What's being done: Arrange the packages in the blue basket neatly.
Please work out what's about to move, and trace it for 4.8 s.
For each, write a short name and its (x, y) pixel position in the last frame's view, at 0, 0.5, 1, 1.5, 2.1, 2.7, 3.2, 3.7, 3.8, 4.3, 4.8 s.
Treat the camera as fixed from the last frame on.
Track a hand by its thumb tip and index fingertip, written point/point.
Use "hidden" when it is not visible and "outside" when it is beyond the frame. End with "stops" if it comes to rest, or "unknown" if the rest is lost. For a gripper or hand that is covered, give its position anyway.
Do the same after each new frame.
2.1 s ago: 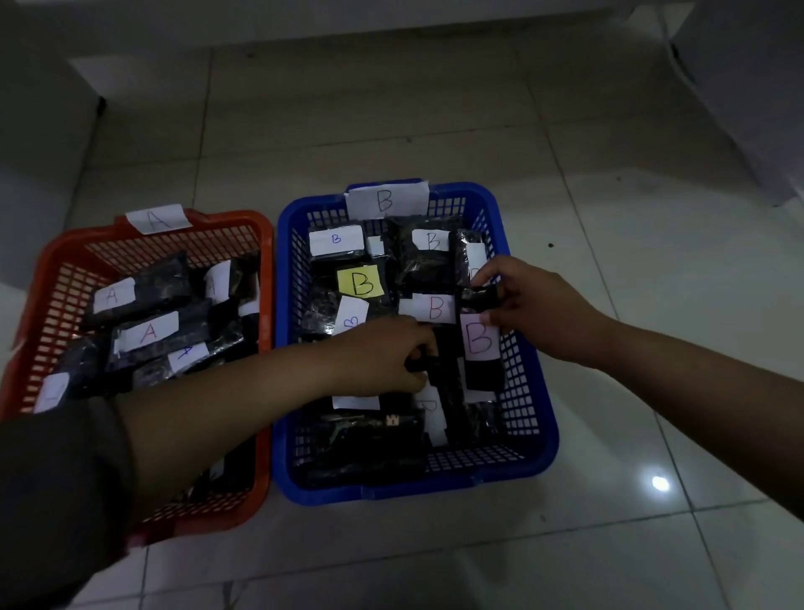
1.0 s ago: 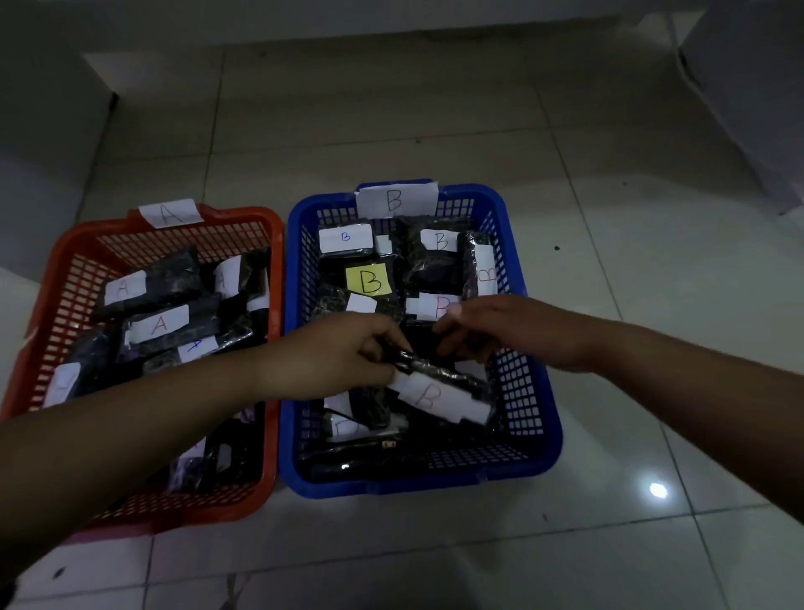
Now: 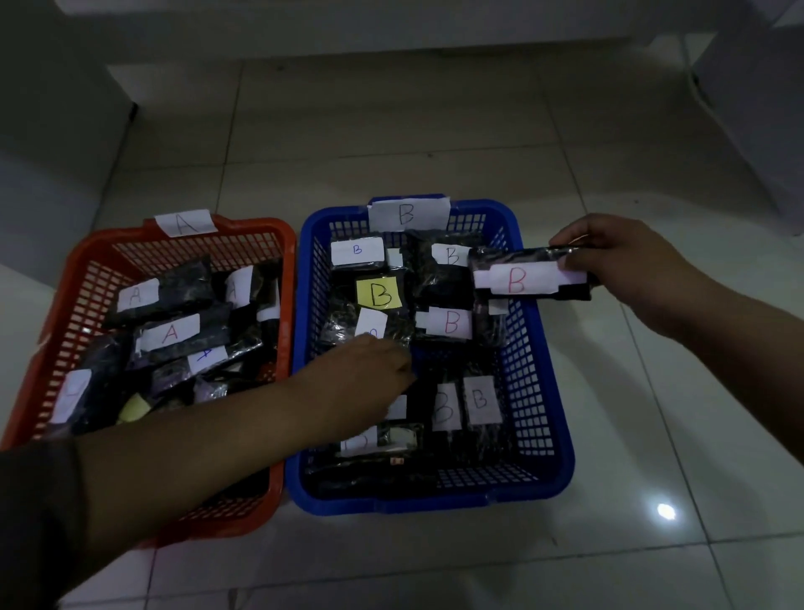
long black package with long red B label: (531, 275) (545, 253) (535, 263) (451, 326) (453, 331) (453, 346) stops
shiny black package with red B label: (494, 308) (494, 289) (445, 258) (379, 253) (395, 272) (404, 288) (467, 305) stops
small shiny package with blue B label: (368, 326) (368, 326) (368, 326) (368, 326) (368, 326) (368, 326) (368, 326) (372, 340) (369, 341) (358, 329) (358, 280)
left hand: (371, 402)/(401, 386) (498, 307)/(475, 304) (422, 266)/(423, 271) (351, 256)/(358, 247) (367, 276)/(376, 266) (378, 288)/(384, 276) (447, 286)/(446, 281) (373, 327)/(382, 276) (342, 357)/(359, 289) (341, 355)/(346, 294) (349, 336)/(324, 280)
right hand: (561, 257)/(547, 247) (580, 245)/(569, 232) (571, 251)/(554, 241) (463, 330)/(467, 307) (483, 354)/(480, 320) (473, 345)/(466, 328) (490, 320)/(479, 291) (479, 321)/(476, 294) (479, 321)/(478, 293) (372, 339)/(368, 280) (370, 318)/(377, 265)

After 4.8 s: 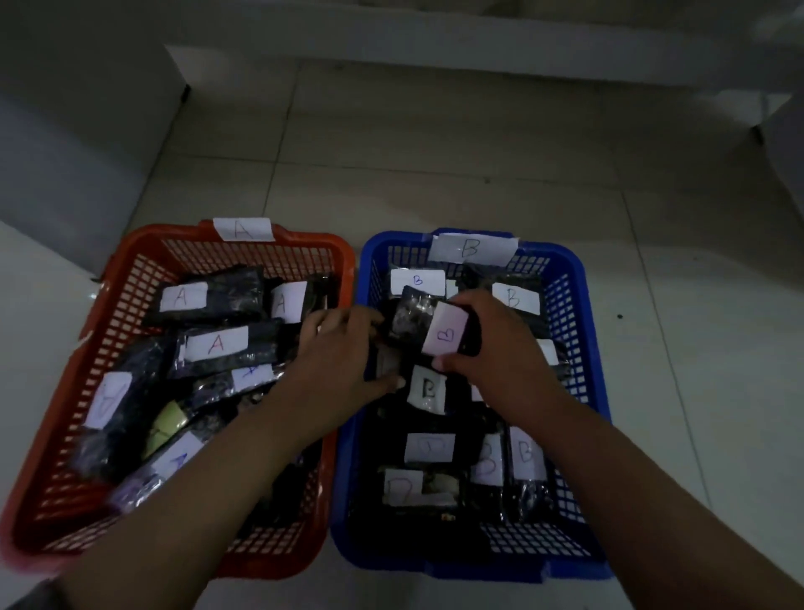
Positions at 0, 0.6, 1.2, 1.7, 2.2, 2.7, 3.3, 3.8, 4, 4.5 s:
small shiny package with blue B label: (436, 327) (492, 385) (579, 511) outside outside outside outside outside outside hidden
flat black package with blue B label: (427, 448) (427, 447) (428, 411) (466, 414) (560, 418) (509, 453) (520, 462) (589, 437) (616, 434) (568, 447)
flat black package with wide black B label: (415, 535) (415, 535) (415, 535) (415, 535) (437, 531) (423, 525) (438, 551) (520, 498) (575, 520) outside
thin package with orange mark and red B label: (421, 516) (421, 516) (421, 516) (421, 516) (444, 514) (426, 473) (439, 476) (466, 402) (508, 417) (500, 472)
left hand: (408, 375)/(385, 311) (412, 443)/(413, 395) (393, 413)/(398, 387) (425, 414)/(430, 397) (445, 545)/(453, 508) (436, 498)/(447, 460) (424, 521)/(440, 450) (470, 444)/(467, 399) (524, 459)/(501, 416) (401, 449)/(414, 421)
right hand: (431, 359)/(444, 303) (495, 389)/(496, 358) (546, 467)/(556, 410) (528, 438)/(533, 395) (575, 410)/(591, 370) (508, 442)/(502, 393) (531, 453)/(526, 403) (616, 423)/(629, 375) (646, 420)/(663, 370) (594, 427)/(589, 379)

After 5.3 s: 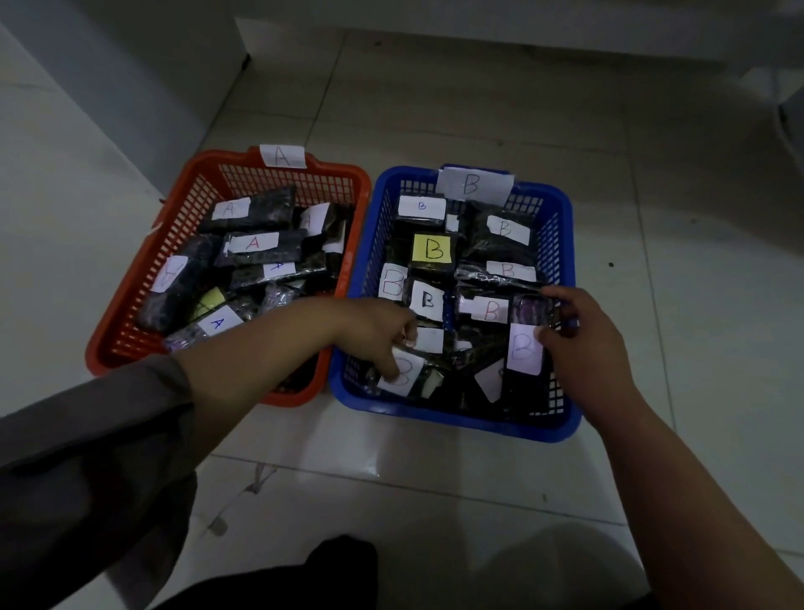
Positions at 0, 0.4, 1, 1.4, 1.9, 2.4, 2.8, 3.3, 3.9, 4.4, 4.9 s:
flat black package with blue B label: (525, 348) (548, 314) (542, 293) (498, 318) (459, 335) (439, 333) (430, 318) (422, 305) stops
small olive package with red B label: (402, 372) (470, 316) (486, 312) (486, 312) (486, 312) (486, 312) (486, 312) (486, 312) (486, 312) (487, 315) (497, 319)
flat black package with wide black B label: (490, 381) (490, 381) (490, 381) (490, 381) (490, 381) (490, 381) (515, 379) (500, 377) (410, 385) (420, 388) (419, 387)
olive package with cream B label: (431, 382) (498, 302) hidden hidden hidden hidden (523, 318) (523, 318) (523, 318) (523, 318) hidden
left hand: (399, 378)/(413, 340) (474, 328)/(458, 308) (434, 287)/(442, 268) (423, 326)/(427, 282) (386, 317)/(412, 302) (422, 333)/(439, 300) (415, 321)/(424, 301) (411, 294)/(421, 277) (405, 370)/(426, 351) (411, 373)/(462, 357) (423, 373)/(449, 360)
right hand: (542, 332)/(540, 291) (573, 300)/(586, 256) (564, 279)/(587, 234) (521, 304)/(536, 266) (480, 318)/(489, 288) (474, 323)/(483, 303) (529, 370)/(530, 335) (522, 363)/(529, 346) (467, 365)/(461, 357) (500, 345)/(498, 276) (490, 353)/(499, 296)

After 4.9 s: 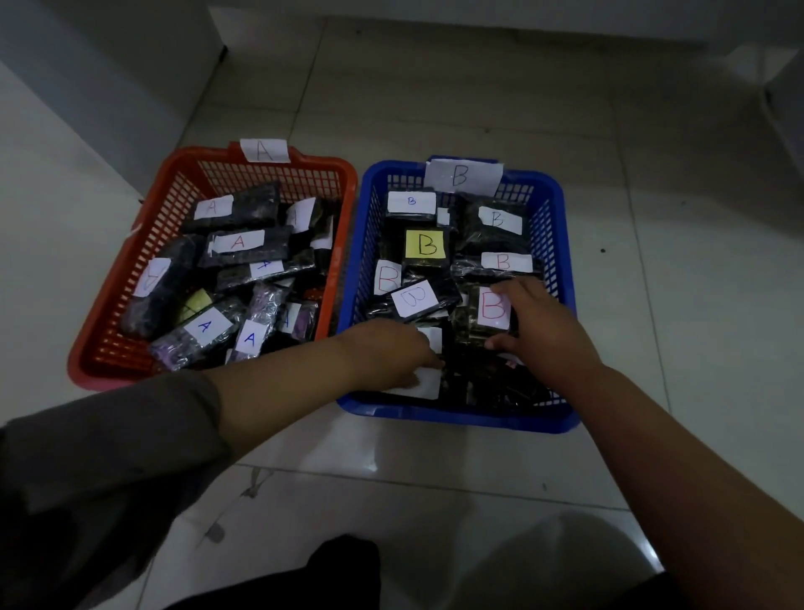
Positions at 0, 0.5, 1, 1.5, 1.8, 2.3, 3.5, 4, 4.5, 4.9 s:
flat black package with blue B label: (413, 299) (412, 287) (390, 317) (381, 309) (384, 274) (388, 274) (383, 268) stops
small olive package with red B label: (491, 311) (491, 311) (493, 309) (492, 309) (492, 307) (451, 292) hidden (429, 293) stops
thin package with orange mark and red B label: (496, 375) (496, 375) (496, 375) (496, 375) (496, 375) (496, 375) (504, 375) (504, 328) (483, 336) (477, 316)
olive package with cream B label: hidden hidden hidden hidden hidden hidden (501, 303) (413, 365) (405, 373) (405, 373)
left hand: (418, 367)/(444, 354) (429, 320)/(412, 243) (402, 318)/(396, 276) (397, 301)/(410, 251) (389, 261)/(403, 220) (389, 320)/(396, 256) (486, 335)/(490, 281) (380, 391)/(408, 340) (390, 373)/(400, 343) (435, 317)/(439, 302)
right hand: (485, 345)/(492, 287) (488, 343)/(492, 286) (486, 343)/(492, 285) (486, 343)/(492, 285) (486, 344)/(493, 284) (440, 322)/(452, 271) (512, 380)/(535, 368) (534, 343)/(534, 333) (516, 343)/(507, 334) (517, 344)/(532, 350)

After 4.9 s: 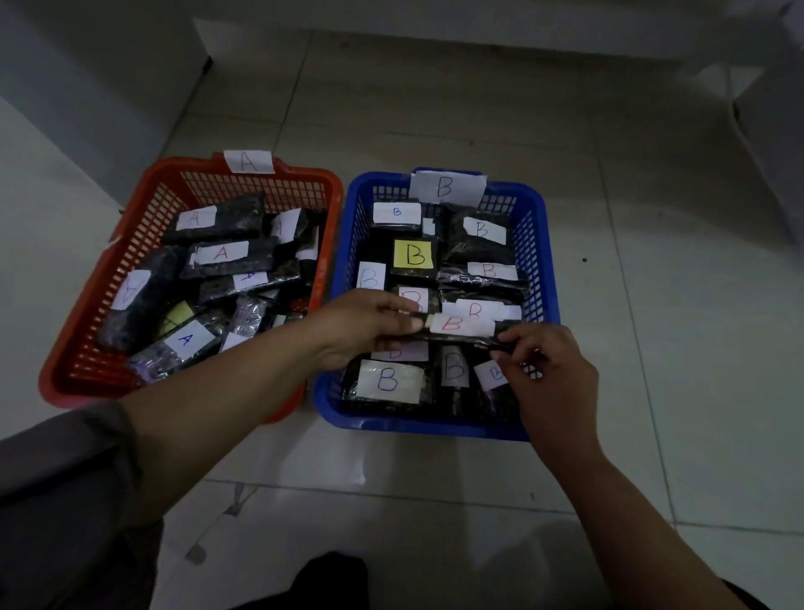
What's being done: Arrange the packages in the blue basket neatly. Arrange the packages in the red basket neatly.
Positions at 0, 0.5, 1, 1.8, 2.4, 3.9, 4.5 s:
thin package with orange mark and red B label: (462, 327) (432, 340) (428, 347) stops
large black package with red A label: (216, 218) (216, 218) (216, 218) (216, 218) (216, 218) (236, 199) (224, 219)
left hand: (421, 328)/(425, 312) (388, 334)/(398, 313) (412, 381)/(435, 342) (414, 393)/(446, 339) (404, 392)/(435, 313) (231, 191)/(244, 168) (167, 220)/(180, 190)
right hand: (502, 354)/(516, 360) (463, 337)/(464, 327) (469, 334)/(465, 324) (488, 367)/(502, 322) (508, 356)/(503, 330) (333, 258)/(333, 238) (260, 217)/(256, 191)

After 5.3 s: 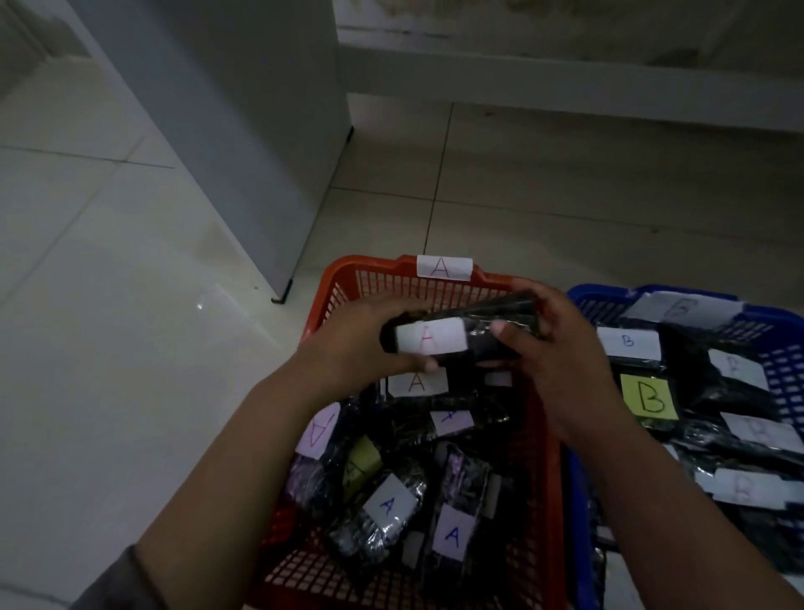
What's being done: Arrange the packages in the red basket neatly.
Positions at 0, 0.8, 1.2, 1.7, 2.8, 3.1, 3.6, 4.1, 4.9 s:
large black package with red A label: (459, 333) (578, 351) (488, 340) (403, 322) (427, 346) stops
small shiny package with blue A label: hidden (419, 332) (382, 371) (365, 373) (402, 342) (407, 336) (440, 318) (475, 353) (502, 354)
flat black package with red A label: (423, 384) (423, 384) (418, 400) (437, 390) (429, 415) (433, 412) (433, 412) (433, 412) hidden
small black package with large red A label: hidden (481, 356) (481, 356) hidden (481, 379) (514, 384) (542, 415) (594, 391) (574, 360)
left hand: (431, 361)/(437, 305) (413, 320)/(408, 298) (366, 392)/(376, 372) (343, 379)/(360, 354) (371, 324)/(374, 306) (371, 320)/(376, 296) (419, 280)/(425, 258) (497, 315)/(488, 290) (489, 356)/(481, 355)
right hand: (495, 324)/(505, 279) (611, 353)/(634, 323) (522, 325)/(527, 294) (446, 316)/(465, 314) (484, 408)/(472, 401) (534, 414)/(532, 405) (566, 418)/(560, 398) (639, 377)/(625, 360) (613, 348)/(613, 332)

